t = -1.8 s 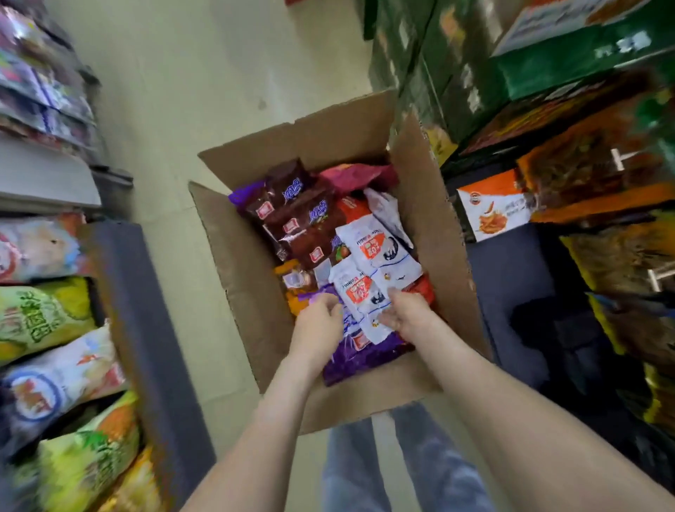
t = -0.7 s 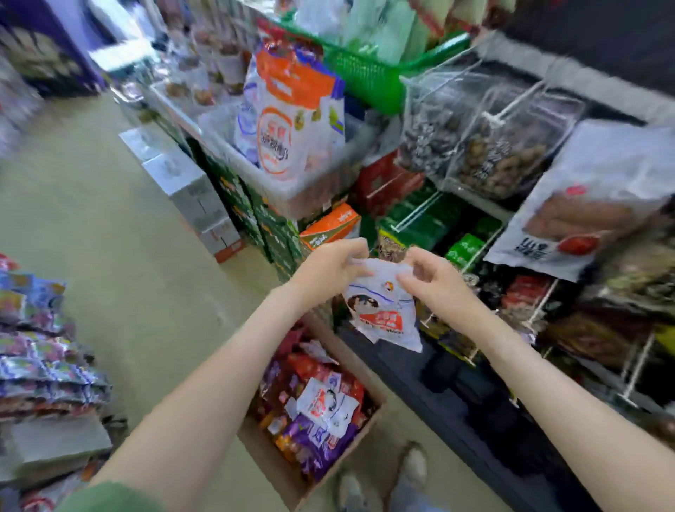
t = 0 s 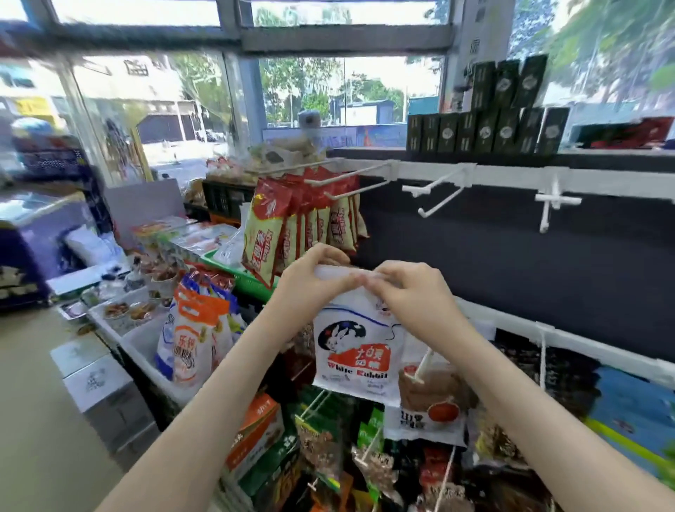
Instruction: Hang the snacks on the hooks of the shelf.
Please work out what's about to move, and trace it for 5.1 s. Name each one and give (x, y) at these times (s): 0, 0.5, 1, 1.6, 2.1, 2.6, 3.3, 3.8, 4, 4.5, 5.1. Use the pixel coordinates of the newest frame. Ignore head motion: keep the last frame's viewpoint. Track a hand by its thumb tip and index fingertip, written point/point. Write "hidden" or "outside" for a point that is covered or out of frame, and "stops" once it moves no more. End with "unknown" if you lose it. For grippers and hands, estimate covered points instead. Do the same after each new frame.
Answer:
White Rabbit candy bag: (359, 338) (328, 258) (321, 240) (319, 243) (356, 232) (356, 222) hidden hidden hidden hidden hidden
left hand: (364, 274)/(350, 268) (312, 198)/(317, 207) (318, 181)/(323, 188) (317, 181)/(298, 166) (355, 226)/(344, 200) (361, 253)/(347, 217) outside outside outside outside outside
right hand: (365, 274)/(365, 289) (336, 206)/(341, 206) (324, 190)/(324, 191) (328, 184)/(331, 188) (362, 189)/(365, 194) (362, 238)/(393, 201) outside outside outside outside outside

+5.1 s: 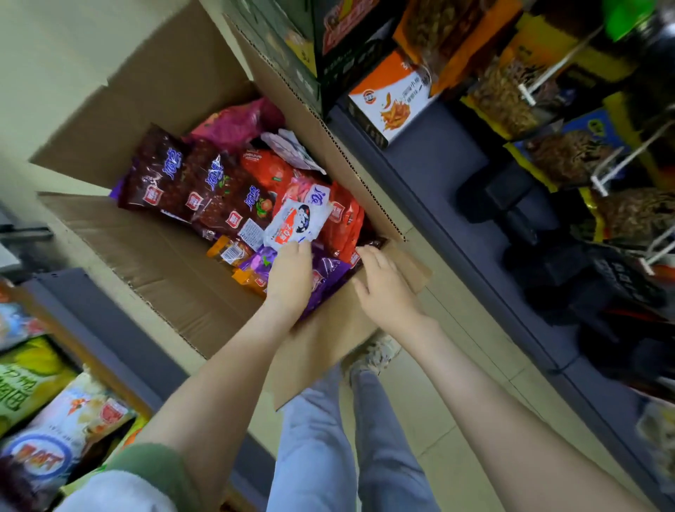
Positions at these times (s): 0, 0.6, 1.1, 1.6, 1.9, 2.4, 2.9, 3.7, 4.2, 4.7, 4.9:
White Rabbit candy bag: (296, 225) outside hidden hidden hidden hidden hidden hidden hidden hidden hidden

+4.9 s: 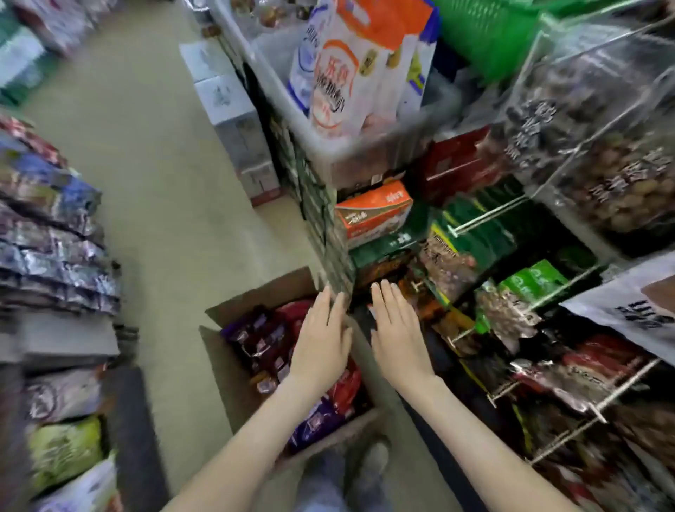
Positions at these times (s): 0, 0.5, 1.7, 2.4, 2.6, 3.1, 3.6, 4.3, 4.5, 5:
White Rabbit candy bag: hidden (320, 327) (338, 301) (543, 222) outside hidden hidden hidden hidden hidden
left hand: (347, 328)/(338, 295) (318, 381)/(307, 358) (327, 300)/(335, 303) (617, 100)/(585, 121) outside unknown
right hand: (375, 338)/(377, 288) (335, 373)/(334, 344) (336, 289)/(342, 284) (652, 93)/(654, 111) outside unknown

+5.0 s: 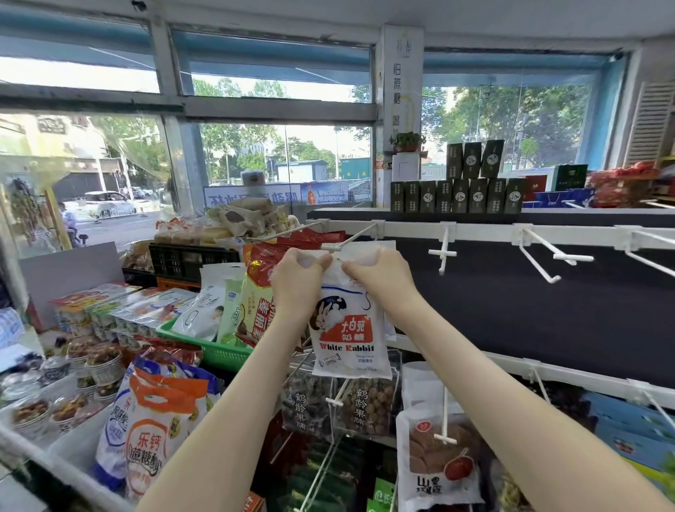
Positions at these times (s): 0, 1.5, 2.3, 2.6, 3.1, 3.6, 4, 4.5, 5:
White Rabbit candy bag: (348, 315) (361, 300) (376, 252) stops
left hand: (327, 250)/(314, 263) (363, 307)/(346, 263) (312, 423)/(309, 391) outside outside outside outside outside outside
right hand: (345, 260)/(352, 267) (360, 256)/(367, 268) (328, 429)/(325, 379) outside outside outside outside outside outside

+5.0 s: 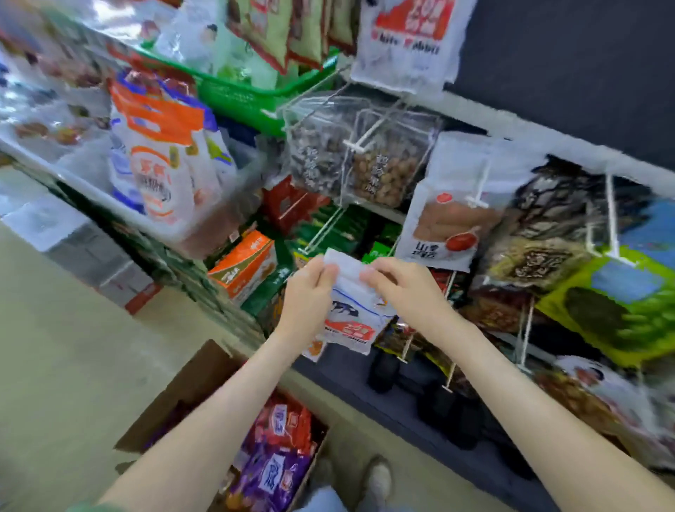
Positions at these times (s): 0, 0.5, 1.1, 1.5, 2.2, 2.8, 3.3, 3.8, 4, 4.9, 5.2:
White Rabbit candy bag: (353, 303) (426, 213) (434, 26) outside outside outside outside outside outside stops
left hand: (330, 265)/(324, 286) (430, 135)/(412, 176) outside outside outside outside outside (380, 73)/(384, 1) (355, 159)/(352, 100) (287, 495)/(261, 485) (283, 489)/(270, 493)
right hand: (361, 267)/(365, 291) (458, 175)/(472, 204) outside outside outside outside outside (399, 55)/outside (370, 119)/(384, 57) (289, 468)/(280, 429) (291, 471)/(282, 431)

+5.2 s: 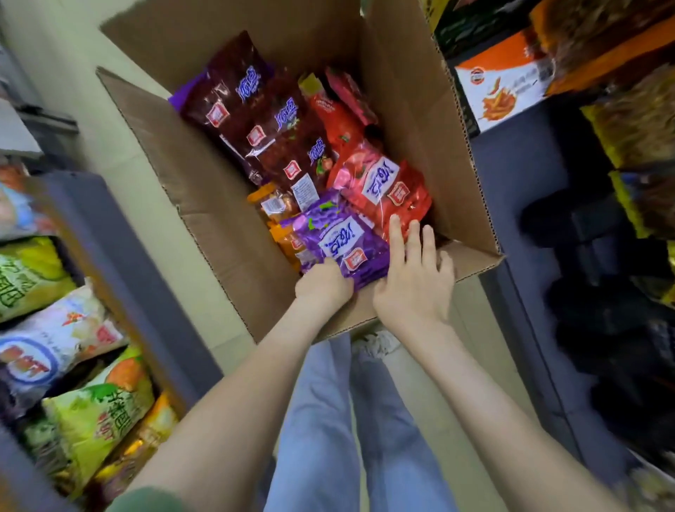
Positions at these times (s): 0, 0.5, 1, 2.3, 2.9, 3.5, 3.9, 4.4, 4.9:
purple grape candy bag: (340, 239) (345, 237) (403, 260) hidden hidden hidden hidden hidden hidden
left hand: (350, 273)/(329, 262) (350, 270)/(315, 249) (384, 257)/(395, 259) unknown
right hand: (383, 274)/(401, 211) (387, 280)/(404, 221) (411, 246)/(462, 220) unknown

